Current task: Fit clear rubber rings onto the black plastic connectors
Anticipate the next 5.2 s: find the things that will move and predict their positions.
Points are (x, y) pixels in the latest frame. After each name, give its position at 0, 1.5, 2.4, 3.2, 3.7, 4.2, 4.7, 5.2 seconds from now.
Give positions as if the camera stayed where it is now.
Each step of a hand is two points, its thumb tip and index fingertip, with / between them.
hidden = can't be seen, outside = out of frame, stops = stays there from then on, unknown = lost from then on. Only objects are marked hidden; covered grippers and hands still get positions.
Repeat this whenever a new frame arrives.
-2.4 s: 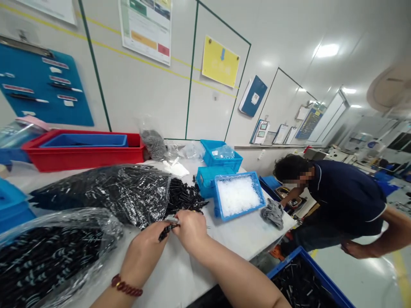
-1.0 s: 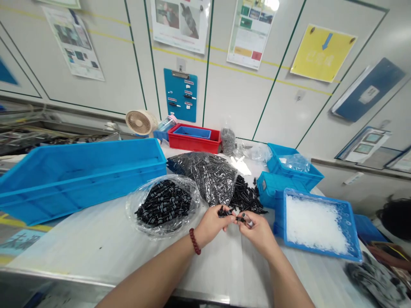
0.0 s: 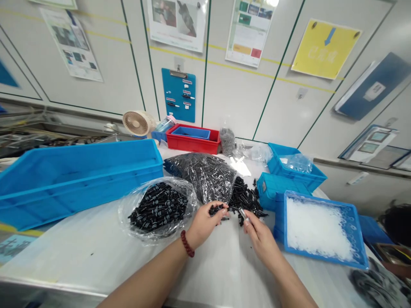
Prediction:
silver metal ring applicator tool: (243, 214) (243, 231) (246, 238) (246, 239) (246, 240) (246, 242) (256, 232) (254, 238)
handful of black plastic connectors: (217, 209) (224, 224) (229, 233) (230, 232) (229, 233) (231, 237) (224, 219) (229, 226)
left hand: (226, 208)/(227, 207) (231, 225)/(234, 226) (235, 236)/(237, 236) (237, 235)/(236, 237) (237, 235)/(237, 237) (238, 238)/(240, 239) (237, 219)/(230, 222) (243, 230)/(236, 233)
right hand: (246, 220)/(239, 212) (251, 237)/(247, 240) (243, 238)/(248, 247) (243, 239)/(248, 248) (242, 239)/(248, 249) (240, 241)/(248, 250) (250, 232)/(246, 232) (246, 238)/(242, 237)

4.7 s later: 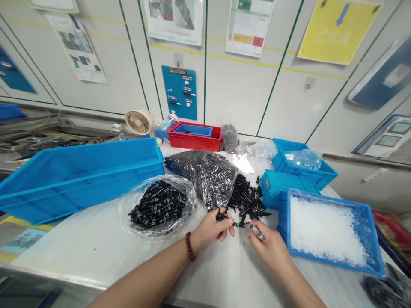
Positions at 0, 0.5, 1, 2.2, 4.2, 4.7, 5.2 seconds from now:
silver metal ring applicator tool: (257, 232) (253, 238) (256, 235) (248, 240) hidden hidden hidden
handful of black plastic connectors: (223, 217) (227, 225) (229, 226) (232, 229) hidden hidden hidden
left hand: (236, 218)/(229, 221) (241, 229)/(235, 232) (243, 233)/(236, 232) (245, 230)/(236, 234) unknown
right hand: (250, 232)/(247, 231) (246, 237)/(241, 236) (251, 231)/(241, 225) (246, 233)/(245, 240) unknown

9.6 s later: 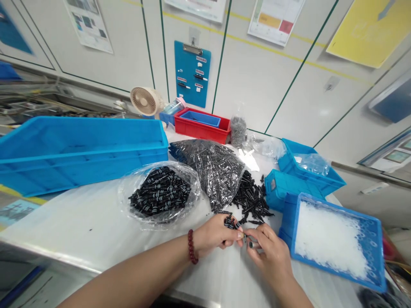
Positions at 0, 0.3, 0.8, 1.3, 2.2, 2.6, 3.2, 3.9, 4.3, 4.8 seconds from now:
silver metal ring applicator tool: (254, 244) (259, 242) (267, 237) (267, 240) (252, 218) (251, 215) (250, 213) (248, 214) (245, 216) (240, 223)
handful of black plastic connectors: (231, 222) (231, 223) (230, 220) (231, 219) (169, 183) hidden hidden hidden hidden hidden
few black plastic connectors: hidden hidden hidden hidden hidden hidden hidden (222, 207) (225, 208) (226, 218)
left hand: (246, 235)/(240, 232) (246, 235)/(239, 237) (244, 231)/(241, 231) (248, 227)/(244, 223) (173, 189)/(172, 178) (177, 189)/(183, 183) (225, 210)/(225, 213) (226, 206)/(229, 203) (227, 211)/(230, 209) (229, 217)/(234, 218)
right hand: (256, 242)/(244, 234) (254, 239)/(247, 235) (254, 232)/(251, 232) (255, 232)/(252, 231) (251, 224)/(246, 215) (256, 223)/(248, 212) (256, 221)/(248, 209) (255, 222)/(249, 220) (253, 225)/(247, 224) (249, 228)/(243, 226)

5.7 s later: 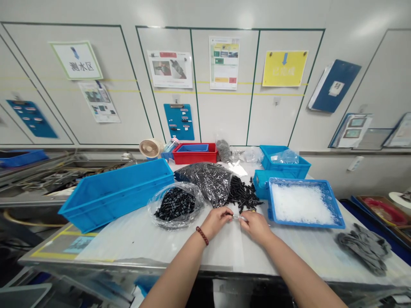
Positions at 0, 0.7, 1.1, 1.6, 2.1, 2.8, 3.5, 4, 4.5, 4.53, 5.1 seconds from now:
silver metal ring applicator tool: (239, 217) (237, 216) (237, 216) (237, 217) (240, 218) (242, 219) (241, 207) (242, 209) (243, 210) (243, 210) (254, 205)
few black plastic connectors: (227, 214) (226, 213) (225, 213) (226, 213) (228, 214) (230, 215) (221, 205) (237, 202) (237, 205) (236, 203) hidden
left hand: (230, 217)/(234, 216) (229, 214)/(234, 215) (228, 213)/(232, 214) (230, 213)/(231, 214) (233, 215)/(233, 216) (235, 218)/(234, 218) (223, 209)/(224, 205) (247, 203)/(244, 206) (247, 206)/(243, 204) (245, 203)/(241, 204) (243, 187)/(244, 189)
right hand: (241, 219)/(241, 222) (243, 219)/(239, 219) (243, 219)/(237, 218) (242, 219)/(237, 220) (241, 219)/(242, 223) (238, 219)/(244, 223) (245, 210)/(240, 203) (242, 211)/(241, 214) (243, 210)/(243, 214) (244, 209)/(244, 214) (252, 205)/(250, 211)

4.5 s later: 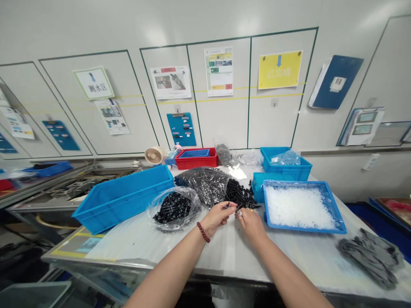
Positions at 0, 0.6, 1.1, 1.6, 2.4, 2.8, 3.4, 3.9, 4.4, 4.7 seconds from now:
silver metal ring applicator tool: (238, 214) (248, 209) (248, 209) (244, 208) (241, 216) (237, 220) stops
few black plastic connectors: (229, 207) hidden hidden hidden (223, 213) (223, 216) (226, 220) (227, 220) (225, 217) (224, 217)
left hand: (236, 207)/(235, 207) (240, 190)/(242, 193) (237, 215)/(240, 216) (226, 205)/(230, 202) (226, 213)/(228, 214) (229, 217)/(230, 218) (230, 220)/(234, 218) (231, 221)/(235, 218) (229, 217)/(232, 217) (228, 217)/(232, 218)
right hand: (239, 212)/(239, 218) (245, 208)/(244, 215) (245, 208)/(245, 215) (243, 210)/(240, 206) (242, 217)/(242, 222) (240, 221)/(240, 225) stops

